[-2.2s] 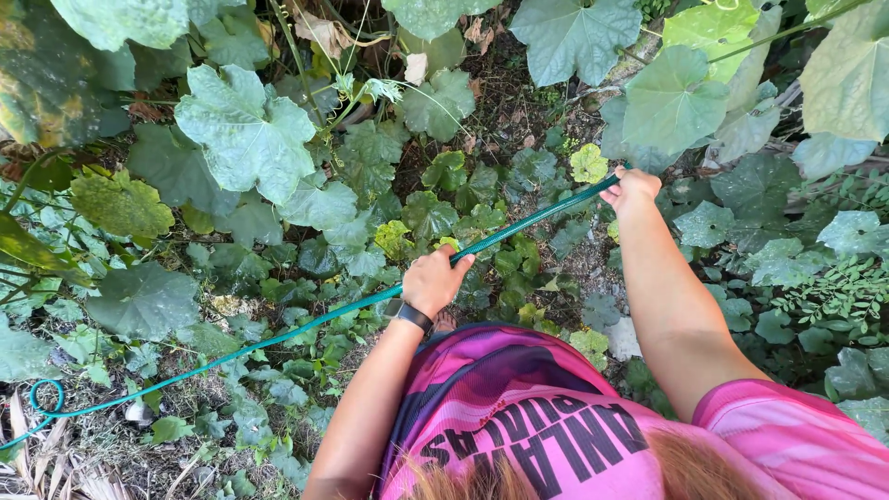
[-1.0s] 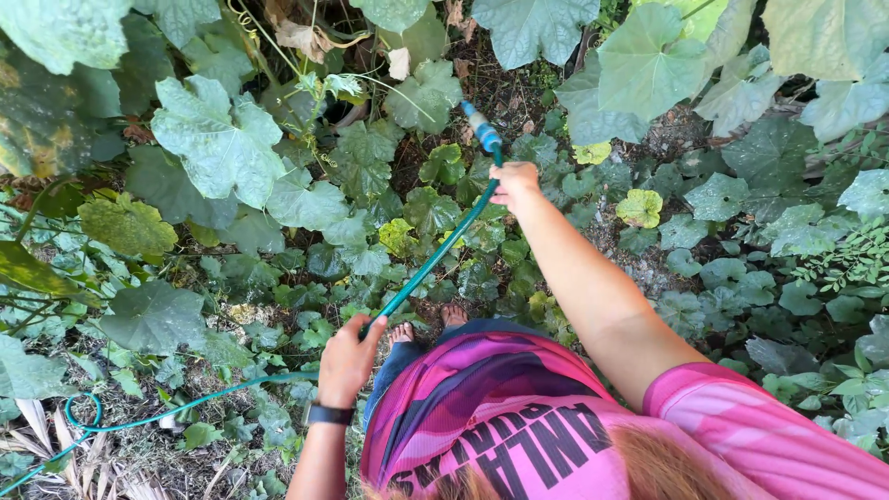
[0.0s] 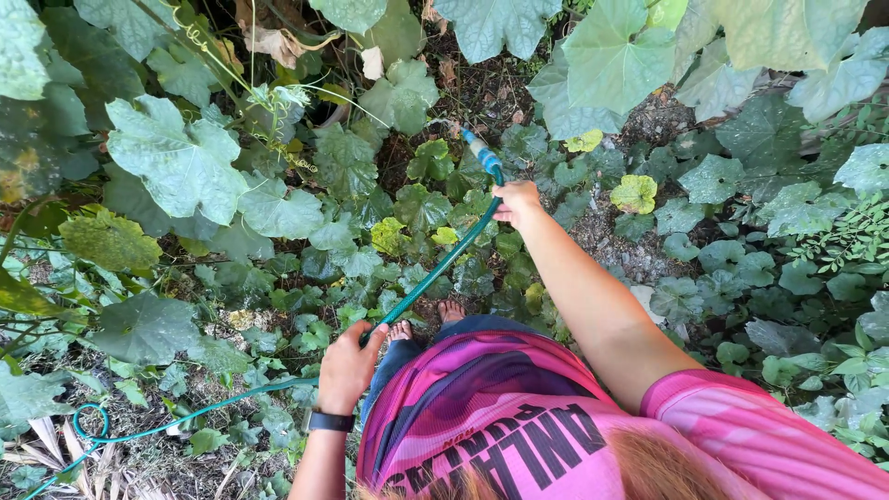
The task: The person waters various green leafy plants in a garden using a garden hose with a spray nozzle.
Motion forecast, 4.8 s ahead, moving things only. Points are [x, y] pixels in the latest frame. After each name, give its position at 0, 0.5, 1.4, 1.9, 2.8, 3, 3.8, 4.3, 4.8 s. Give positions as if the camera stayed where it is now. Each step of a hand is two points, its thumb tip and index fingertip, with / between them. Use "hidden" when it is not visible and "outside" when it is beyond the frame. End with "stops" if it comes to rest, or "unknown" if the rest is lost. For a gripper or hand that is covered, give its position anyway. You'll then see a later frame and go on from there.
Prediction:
green garden hose with blue spray nozzle: [442, 265] [480, 254] [436, 245] [460, 243] [477, 181] [456, 161] [446, 135] [436, 140] [414, 148]
left hand: [383, 327]/[368, 327] [422, 302]/[409, 301] [375, 319]/[365, 323] [398, 304]/[384, 306] [422, 232]/[418, 227] [402, 223]/[397, 216] [396, 202]/[391, 194] [383, 217]/[378, 208] [363, 230]/[360, 222]
right hand: [494, 188]/[497, 190] [551, 188]/[552, 192] [478, 164]/[481, 162] [513, 168]/[520, 169] [554, 94]/[557, 96] [523, 63]/[524, 63] outside/[526, 4] [506, 2]/[508, 6] [480, 11]/[471, 13]

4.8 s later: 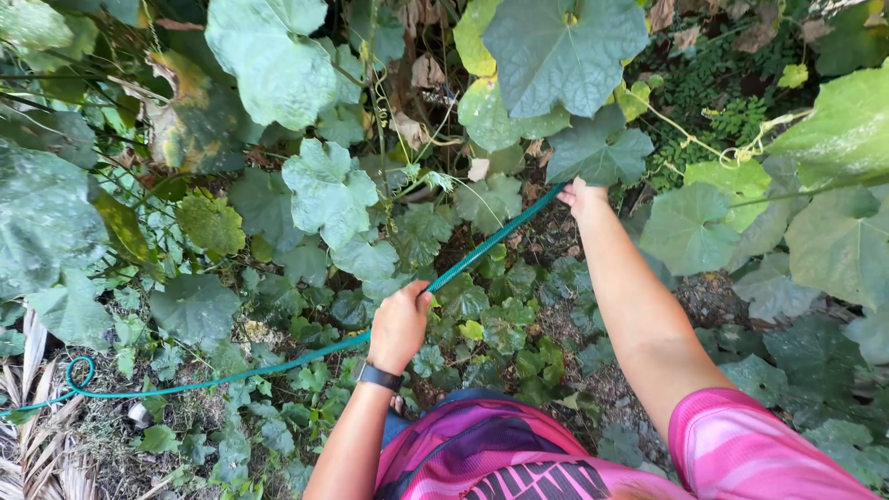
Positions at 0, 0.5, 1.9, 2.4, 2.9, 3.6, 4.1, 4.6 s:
green garden hose with blue spray nozzle: [489, 243] [441, 238] [379, 283] [376, 256] [380, 246] [381, 246] [381, 251] [371, 264]
left hand: [429, 293]/[427, 285] [375, 326]/[375, 313] [300, 373]/[305, 358] [304, 348]/[306, 332] [300, 338]/[304, 323] [301, 337]/[305, 322] [303, 338]/[308, 323] [297, 355]/[301, 340]
right hand: [578, 162]/[570, 161] [504, 141]/[502, 137] [443, 185]/[444, 181] [447, 149]/[449, 142] [448, 148]/[451, 142] [447, 150]/[450, 148] [449, 154]/[453, 152] [435, 171]/[430, 160]

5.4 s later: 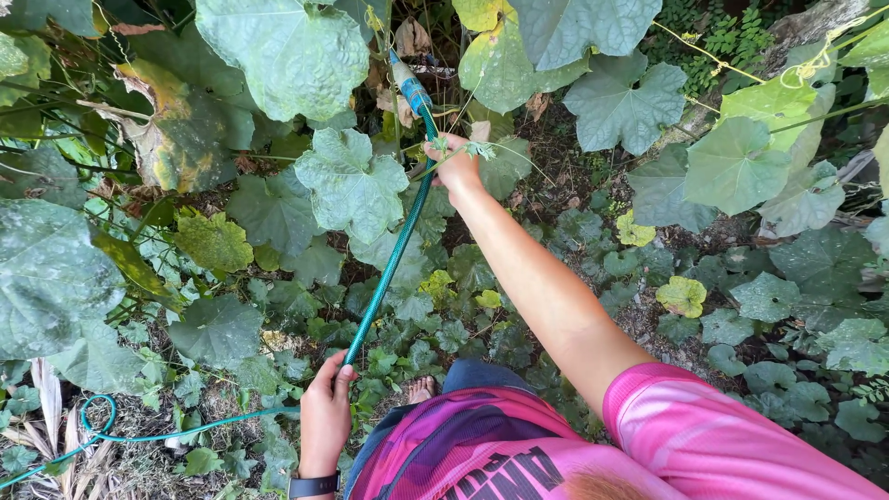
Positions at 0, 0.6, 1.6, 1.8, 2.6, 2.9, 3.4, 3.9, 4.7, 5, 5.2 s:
green garden hose with blue spray nozzle: [396, 256] [406, 261] [448, 263] [448, 260] [457, 269] [453, 285] [445, 289] [446, 300] [466, 317] stops
left hand: [347, 365]/[344, 353] [357, 370]/[354, 355] [422, 372]/[412, 368] [429, 365]/[417, 361] [426, 387]/[417, 378] [422, 395]/[412, 388] [410, 406]/[402, 397] [414, 413]/[409, 403] [422, 416]/[414, 406] [419, 419]/[411, 406] [417, 422]/[410, 408]
right hand: [425, 143]/[426, 143] [434, 155]/[435, 149] [452, 166]/[450, 163] [449, 158]/[445, 155] [458, 169]/[456, 164] [461, 173]/[459, 170] [454, 177]/[452, 174] [451, 187]/[455, 181] [486, 220]/[486, 220] [478, 217]/[478, 218] [473, 220]/[472, 221]

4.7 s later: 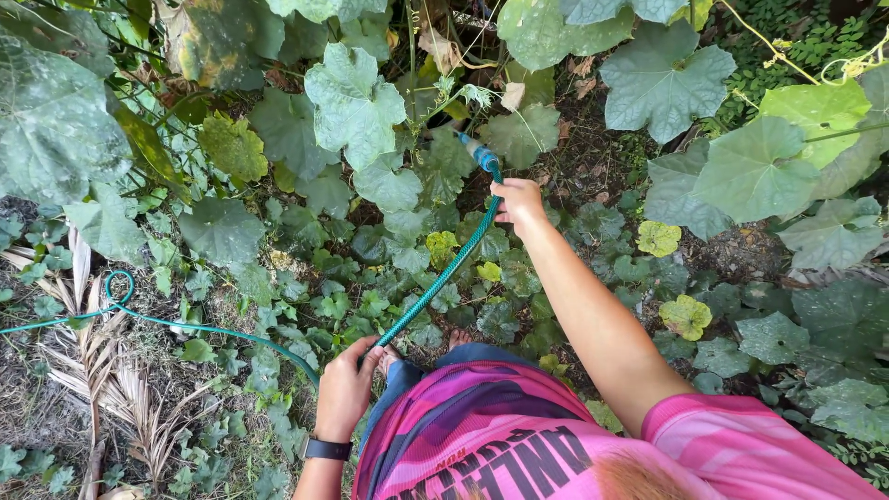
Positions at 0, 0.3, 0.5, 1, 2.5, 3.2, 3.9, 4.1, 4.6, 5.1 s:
green garden hose with blue spray nozzle: [447, 272] [444, 272] [440, 274] [440, 277] [453, 294] [465, 308] [468, 304] [466, 303] [391, 340] [326, 347]
left hand: [379, 349]/[375, 339] [374, 350]/[372, 338] [373, 352]/[371, 340] [371, 355]/[369, 344] [378, 359]/[374, 350] [396, 347]/[391, 337] [397, 347]/[393, 336] [394, 346]/[390, 337] [308, 390]/[300, 375] [241, 443]/[233, 436]
right hand: [493, 185]/[493, 185] [485, 180]/[486, 182] [479, 181]/[479, 183] [480, 187]/[485, 185] [494, 215]/[492, 220] [532, 245]/[532, 248] [540, 239]/[546, 241] [539, 241]/[543, 243] [475, 279]/[477, 283] [384, 262]/[384, 262]

